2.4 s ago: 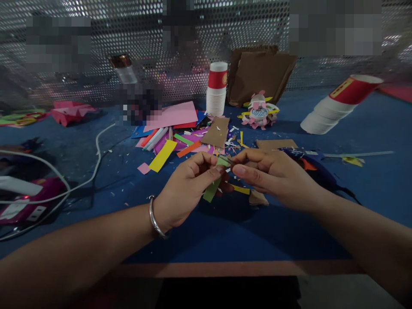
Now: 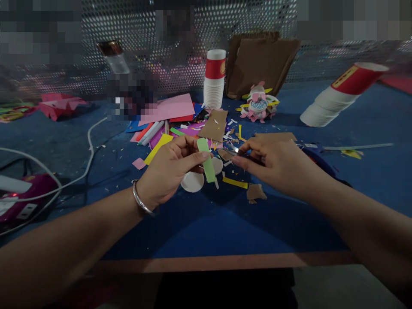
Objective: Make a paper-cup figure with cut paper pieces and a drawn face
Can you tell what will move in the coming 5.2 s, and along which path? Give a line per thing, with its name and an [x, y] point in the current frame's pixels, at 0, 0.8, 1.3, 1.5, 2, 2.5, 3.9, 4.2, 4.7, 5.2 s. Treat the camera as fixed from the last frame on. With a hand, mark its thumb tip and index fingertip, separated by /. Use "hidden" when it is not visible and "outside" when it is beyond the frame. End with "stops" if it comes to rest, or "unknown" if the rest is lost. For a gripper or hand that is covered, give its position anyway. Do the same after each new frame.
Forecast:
light green paper strip: [207, 160] [211, 154] [215, 152] [217, 151] [206, 146] [205, 149] [207, 151] [201, 147] [205, 154] [205, 154]
small dark red snips: [238, 152] [229, 156] [235, 149] [235, 149] [231, 155] [225, 151] [224, 151] [231, 150] stops
left hand: [215, 153]/[204, 150] [227, 157]/[216, 154] [215, 147]/[211, 150] [220, 151]/[213, 146] [209, 145]/[198, 141] [210, 150]/[192, 144] [207, 149]/[197, 149] [207, 151]/[195, 138] [212, 161]/[205, 145] [211, 162]/[204, 146]
right hand: [231, 159]/[243, 161] [217, 169]/[224, 160] [222, 168]/[231, 152] [221, 168]/[229, 153] [219, 170]/[226, 159] [223, 156]/[226, 162] [232, 148]/[236, 164] [233, 146]/[231, 165] [233, 150]/[232, 170] [232, 151]/[233, 172]

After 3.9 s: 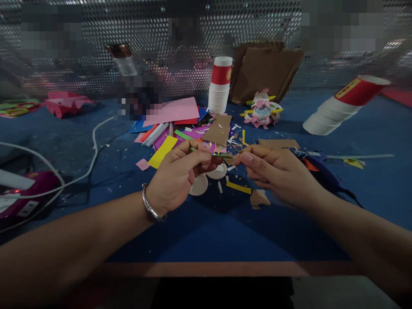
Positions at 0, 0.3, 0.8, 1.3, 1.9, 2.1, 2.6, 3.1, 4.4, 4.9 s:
light green paper strip: [214, 155] [208, 152] [212, 158] [212, 159] [210, 155] [217, 159] [227, 169] [220, 157] [223, 164] [224, 165]
small dark red snips: [230, 156] [239, 155] [241, 156] [240, 157] [239, 157] [243, 158] [255, 161] [253, 159] [235, 169] [235, 169]
left hand: [214, 154]/[204, 153] [214, 155]/[203, 143] [219, 166]/[213, 149] [218, 167]/[212, 151] [217, 162]/[206, 141] [218, 161]/[212, 163] [222, 167]/[219, 162] [231, 161]/[224, 161] [224, 177]/[233, 159] [225, 179]/[235, 161]

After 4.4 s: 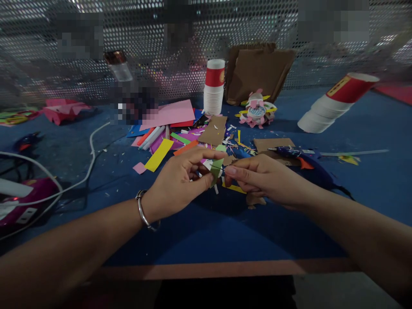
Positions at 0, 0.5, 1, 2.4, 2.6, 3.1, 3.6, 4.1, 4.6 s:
light green paper strip: [218, 165] [218, 166] [209, 162] [221, 187] stops
small dark red snips: [223, 170] [223, 170] [232, 159] [240, 175] [242, 173] [246, 176] [266, 187] stops
white paper cup bottom: [213, 172] [213, 172] [213, 172] [216, 162] [211, 143] [205, 163] stops
blue hot glue gun: [310, 166] [310, 166] [310, 166] [310, 166] [310, 166] [310, 166] [310, 166] [315, 163] [346, 157]
left hand: [217, 178]/[226, 160] [219, 180]/[228, 162] [213, 175]/[215, 150] [206, 154]/[205, 157] [205, 154]/[206, 159] [197, 150]/[192, 151] [198, 178]/[196, 176] [200, 173]/[196, 171] unknown
right hand: [223, 168]/[228, 188] [222, 173]/[232, 191] [230, 159]/[241, 175] [239, 173]/[254, 173] [238, 173]/[254, 174] [239, 175]/[255, 174] [272, 186]/[275, 183] [315, 177]/[323, 166] [353, 170]/[369, 161]

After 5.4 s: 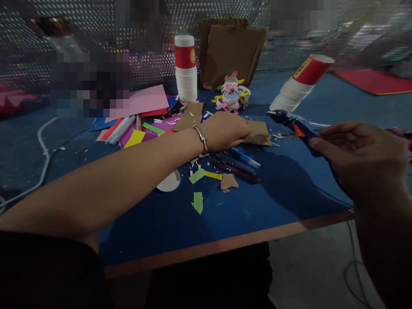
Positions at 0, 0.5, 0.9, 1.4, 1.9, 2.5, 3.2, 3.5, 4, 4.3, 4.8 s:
small dark red snips: [236, 171] [236, 171] [236, 171] [228, 168] [210, 154] [211, 160] [219, 160] [219, 169] [220, 155] stops
blue hot glue gun: [303, 130] [275, 141] [267, 147] stops
rectangular cardboard mat: [252, 132] [243, 128] stops
small brown cardboard cutout: [202, 148] [202, 148] [202, 148] [202, 154] [189, 152] [190, 152] [196, 159] [196, 170] [173, 163] [168, 177] [166, 180]
left hand: [240, 138]/[238, 140] [206, 147]/[205, 141] [202, 156]/[205, 143] [203, 159]/[206, 142] [195, 159]/[192, 156] [199, 159]/[193, 157] [202, 159]/[196, 168] [207, 173]/[196, 179] [186, 157]/[185, 156] [175, 170]/[171, 169] [165, 171]/[160, 174]
right hand: [308, 143]/[321, 134] [282, 153]/[287, 147] [272, 152]/[273, 149] [225, 169]/[224, 170] [200, 157]/[201, 159] [203, 159]/[201, 165] [204, 158]/[203, 163] [206, 170]/[206, 177] [213, 154]/[218, 162] [212, 153]/[217, 159] [210, 153]/[215, 161]

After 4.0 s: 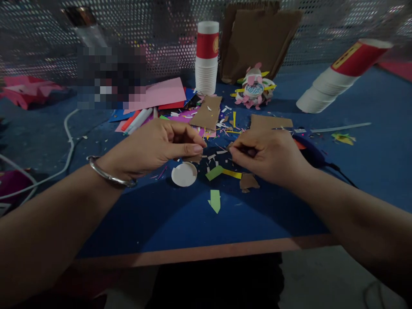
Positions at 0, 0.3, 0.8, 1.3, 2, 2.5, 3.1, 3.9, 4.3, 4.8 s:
small dark red snips: [243, 152] [245, 150] [245, 152] [246, 154] [258, 171] stops
blue hot glue gun: [306, 149] [306, 149] [306, 149] [306, 149] [300, 140] [292, 139] [276, 137] [270, 140] stops
small brown cardboard cutout: [194, 157] [186, 171] [184, 174] [181, 173] [195, 151] [205, 153] [210, 166] [211, 171] stops
left hand: [208, 151]/[207, 150] [195, 165]/[190, 163] [184, 165]/[178, 167] [189, 175]/[187, 170] [207, 158]/[202, 146] [211, 161]/[208, 153] [215, 171]/[206, 160] [213, 177]/[201, 161] [215, 176]/[200, 162] [215, 175]/[199, 164]
right hand: [235, 151]/[240, 159] [233, 149]/[237, 156] [231, 149]/[235, 158] [232, 153]/[234, 160] [290, 150]/[310, 138] unknown

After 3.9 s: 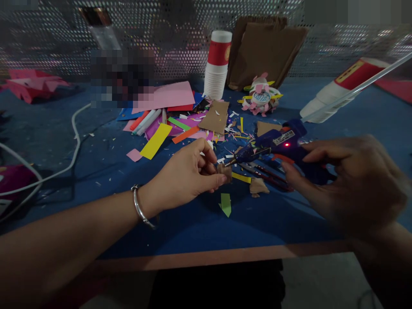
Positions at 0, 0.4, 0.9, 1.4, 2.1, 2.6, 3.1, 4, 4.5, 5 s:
light green paper strip: [225, 175] [225, 175] [225, 175] [225, 175] [225, 175] [224, 175] [228, 163] [234, 164] stops
blue hot glue gun: [286, 146] [288, 145] [289, 145] [297, 141] [308, 146] stops
small brown cardboard cutout: [225, 173] [224, 173] [223, 172] [229, 166] [217, 159] [213, 155] [212, 159] [218, 170] stops
left hand: [226, 180]/[214, 164] [228, 179]/[214, 164] [229, 178]/[213, 166] [234, 174]/[215, 158] [222, 166]/[210, 151] [218, 160]/[208, 147] [211, 165]/[213, 153] [229, 172]/[221, 167] [231, 172]/[221, 171] [227, 176]/[221, 172]
right hand: [279, 162]/[305, 160] [283, 162]/[311, 162] [282, 164]/[310, 165] [290, 160]/[314, 161] [284, 163]/[290, 158] [230, 177]/[227, 176] [237, 163]/[235, 165] [230, 165]/[228, 165] [227, 168]/[225, 167] [229, 168]/[226, 169]

